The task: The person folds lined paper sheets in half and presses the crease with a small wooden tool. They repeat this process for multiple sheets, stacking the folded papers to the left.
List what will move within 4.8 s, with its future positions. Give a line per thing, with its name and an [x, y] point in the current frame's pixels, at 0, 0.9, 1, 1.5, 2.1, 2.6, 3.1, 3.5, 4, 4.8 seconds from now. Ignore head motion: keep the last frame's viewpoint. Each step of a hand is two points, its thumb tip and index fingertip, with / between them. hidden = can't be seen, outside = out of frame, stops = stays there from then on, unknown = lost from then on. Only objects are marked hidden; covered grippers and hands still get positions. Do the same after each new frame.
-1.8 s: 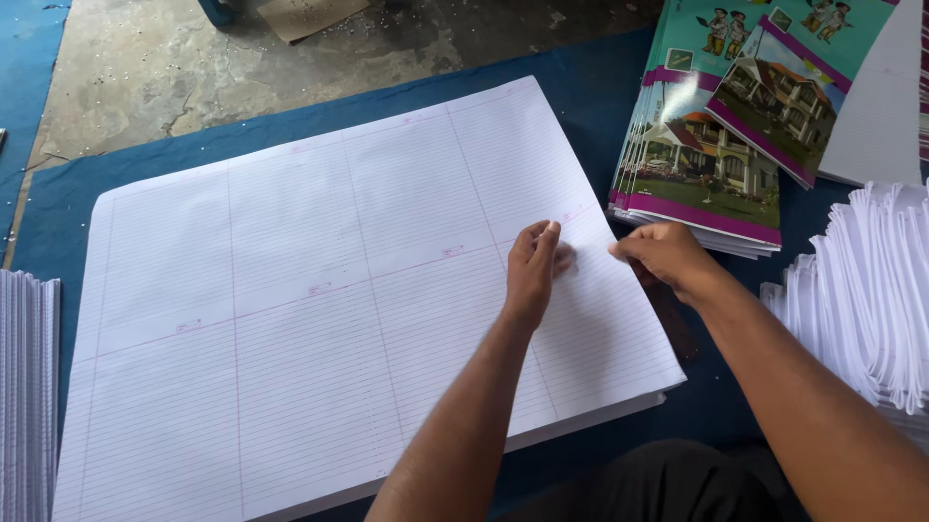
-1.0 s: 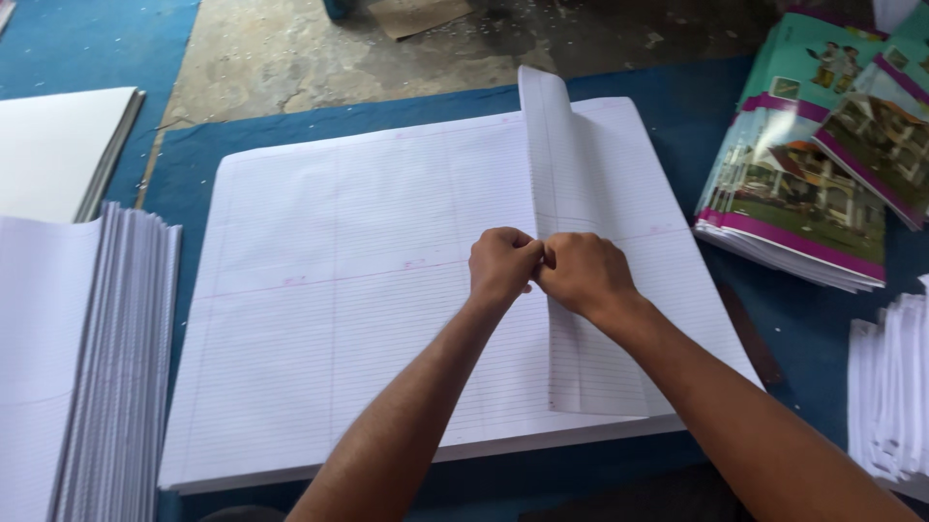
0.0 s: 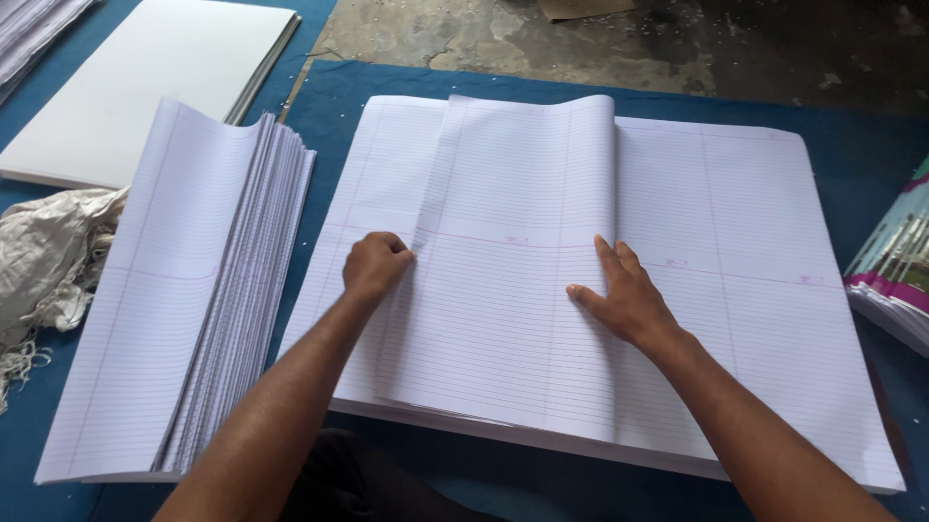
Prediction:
bunch of lined paper sheets: [501, 258] [450, 251] [448, 252] [447, 250] [449, 249] [451, 252] [441, 252] [441, 253] [436, 250] [439, 245]
left hand: [413, 254]/[405, 257] [325, 243]/[320, 248] [323, 244]/[319, 248] [324, 245]/[313, 243] [321, 245]/[318, 244] [324, 246]/[320, 228] [488, 324]/[478, 239] stops
right hand: [570, 291]/[603, 240] [514, 283]/[549, 227] [514, 283]/[549, 228] [529, 257]/[556, 224] [532, 257]/[561, 221] [522, 269]/[555, 219] [515, 268]/[566, 219] [558, 262]/[598, 236] [773, 315]/[783, 310] [863, 409]/[876, 398]

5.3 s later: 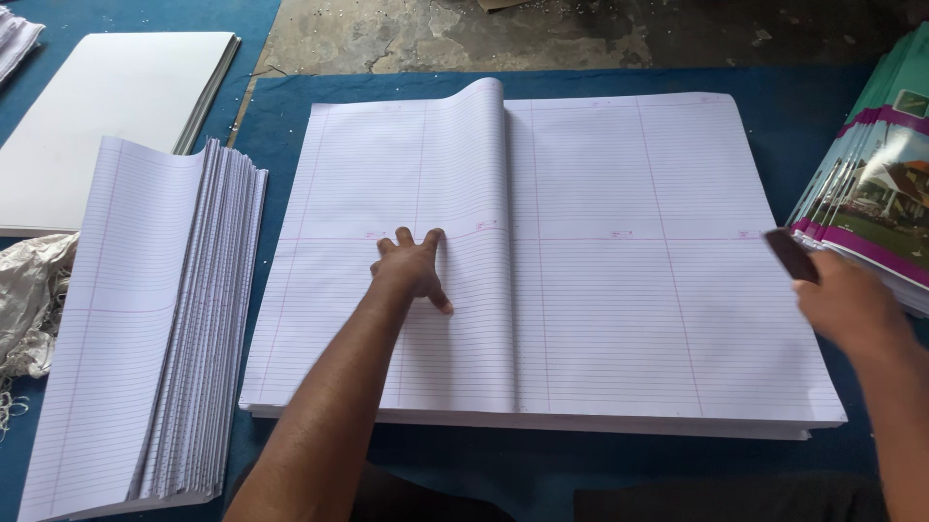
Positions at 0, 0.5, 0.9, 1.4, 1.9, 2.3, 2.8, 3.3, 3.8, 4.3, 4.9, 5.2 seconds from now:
flat dark wooden creasing tool: [803, 270] [552, 280] [518, 299] [523, 249] [520, 171] [518, 128] [521, 101] [515, 133] [505, 192] [508, 267] [519, 361] [522, 388]
left hand: [451, 315]/[440, 232] [450, 314]/[441, 231] [450, 314]/[441, 231] [450, 311]/[442, 230] [449, 311]/[440, 228] [451, 309]/[441, 227] [450, 307]/[441, 224] [449, 310]/[440, 227] [449, 312]/[437, 229] [449, 314]/[422, 242] unknown
right hand: [802, 286]/[814, 277] [568, 286]/[539, 257] [535, 307]/[498, 287] [539, 259]/[509, 233] [538, 184]/[516, 158] [533, 142]/[519, 112] [535, 120]/[532, 84] [532, 148]/[520, 119] [529, 209]/[504, 180] [530, 277]/[497, 253] [541, 363]/[502, 348] [550, 383]/[506, 377]

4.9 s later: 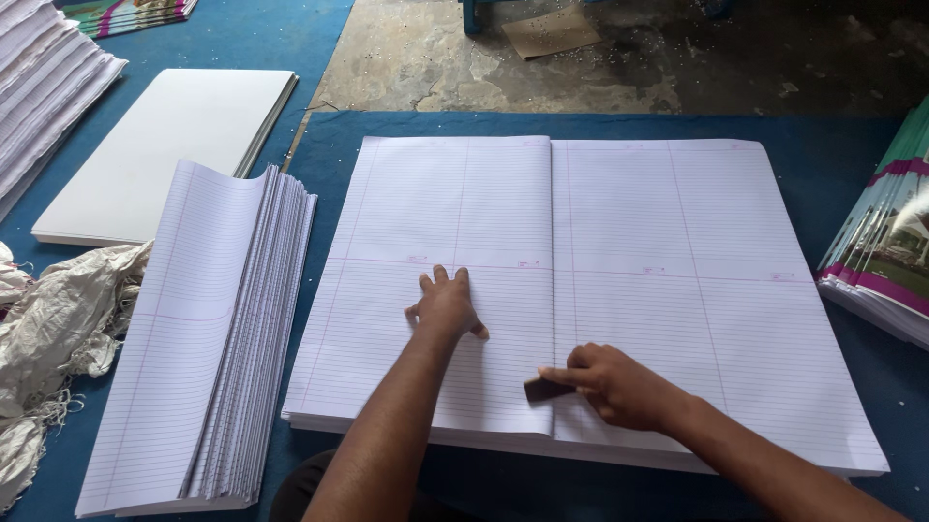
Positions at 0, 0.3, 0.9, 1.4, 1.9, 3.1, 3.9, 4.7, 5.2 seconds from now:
bunch of lined paper sheets: [438, 273] [438, 273] [438, 272] [437, 273] [441, 272] [522, 277] [510, 272] [492, 274] [491, 274]
flat dark wooden creasing tool: [565, 383] [568, 410] [629, 311] [681, 309] [690, 313] stops
right hand: [577, 390]/[538, 373] [585, 410]/[542, 402] [632, 328]/[620, 296] [679, 317]/[677, 291] [563, 295]/[578, 282] [629, 260]/[632, 280] [549, 278]/[562, 244] [501, 294]/[527, 245] [499, 295]/[527, 246]

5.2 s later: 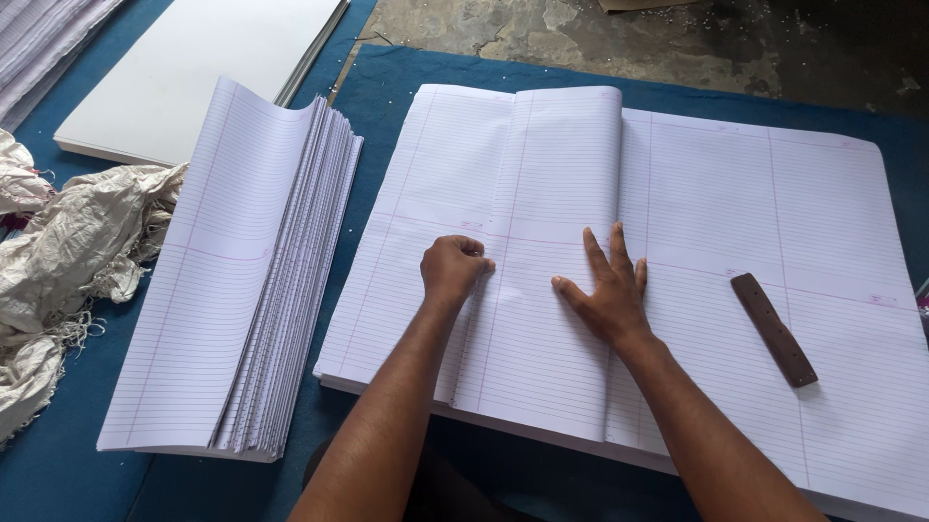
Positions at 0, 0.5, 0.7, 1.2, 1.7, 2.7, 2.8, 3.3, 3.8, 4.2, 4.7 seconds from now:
flat dark wooden creasing tool: [774, 331] [774, 331] [774, 331] [774, 331] [774, 331] [777, 332] [769, 321] [625, 300] [634, 304] [644, 234] [640, 159]
left hand: [493, 264]/[480, 254] [492, 263]/[481, 252] [492, 263]/[480, 251] [494, 251]/[483, 259] [486, 250]/[477, 239] [523, 301]/[508, 249] [523, 297]/[521, 226] [524, 294]/[544, 216] stops
right hand: [554, 282]/[590, 233] [552, 284]/[592, 231] [549, 288]/[583, 234] [548, 290]/[572, 240] [547, 291]/[571, 240] [750, 331]/[767, 313] [742, 319]/[752, 305] [616, 308]/[585, 280] [619, 320]/[594, 289] [625, 252]/[604, 220] [625, 179]/[610, 149]

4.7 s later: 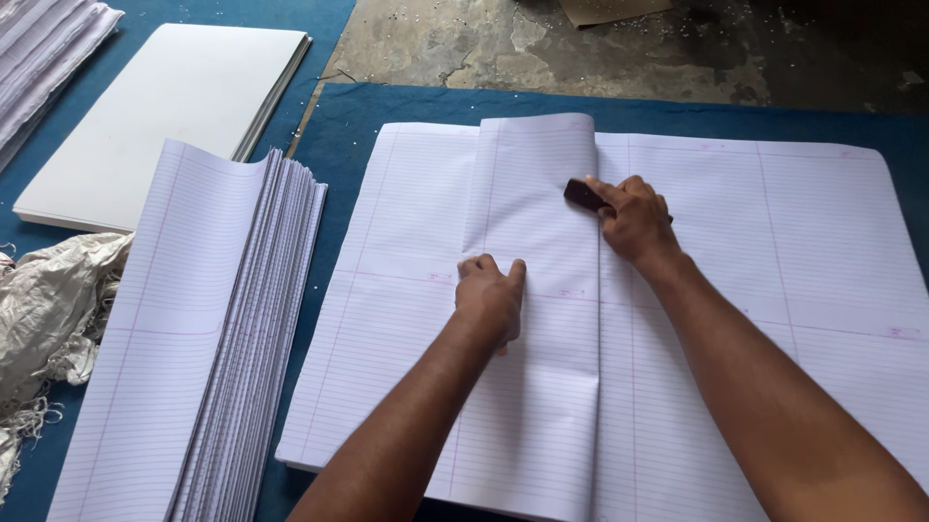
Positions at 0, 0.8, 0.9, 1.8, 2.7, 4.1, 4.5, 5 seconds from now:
flat dark wooden creasing tool: [613, 203] [609, 134] [608, 137] [628, 259] [629, 433] outside outside outside
left hand: [497, 347]/[516, 259] [488, 329]/[517, 253] [488, 331]/[516, 255] [493, 354]/[522, 276] [505, 400]/[511, 300] [501, 392]/[510, 299] [501, 391]/[510, 299] [496, 368]/[512, 304]
right hand: [604, 212]/[586, 181] [606, 149]/[616, 116] [607, 151]/[615, 118] [618, 259]/[600, 225] [599, 399]/[572, 365] [659, 476]/[612, 439] [830, 419]/[825, 361] outside

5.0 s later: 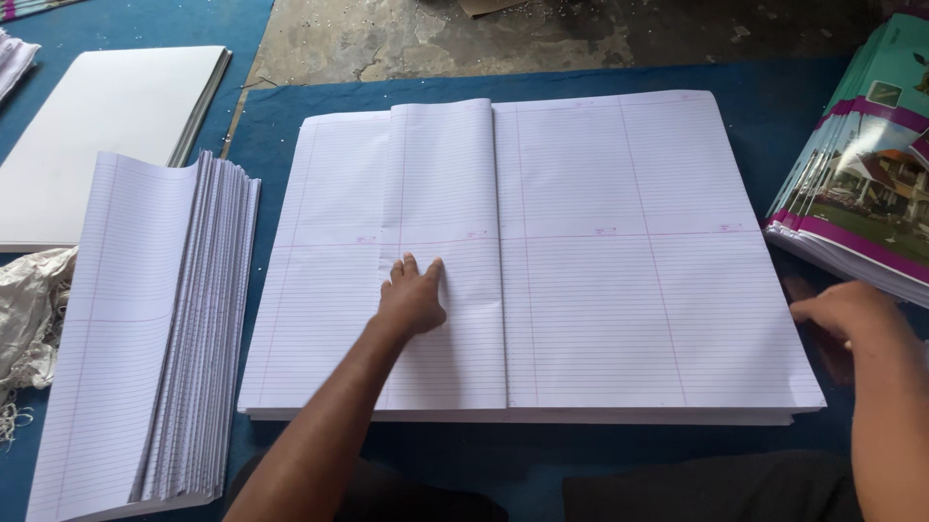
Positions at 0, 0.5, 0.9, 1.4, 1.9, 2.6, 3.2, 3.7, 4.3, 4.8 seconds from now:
bunch of lined paper sheets: [443, 249] [437, 252] [432, 249] [458, 238] [515, 222] [481, 253] [329, 224] [149, 269] [110, 322] [135, 329]
flat dark wooden creasing tool: [820, 328] [811, 349] [811, 349] [811, 349] [811, 349] [811, 349] hidden hidden hidden hidden
left hand: [428, 309]/[436, 254] [503, 310]/[466, 264] [491, 282]/[459, 239] [486, 229]/[479, 214] [474, 208]/[476, 190] [447, 280]/[421, 257] [288, 246]/[274, 215] [116, 290]/[82, 252] [81, 354]/[55, 325] [103, 355]/[81, 329]
right hand: [794, 312]/[819, 318] [794, 312]/[836, 315] [740, 277]/[769, 283] [585, 270]/[600, 265] [583, 245]/[563, 266] [514, 298]/[526, 282] [350, 276]/[369, 258] [171, 350]/[205, 300] [125, 400]/[170, 330] [155, 396]/[204, 322]

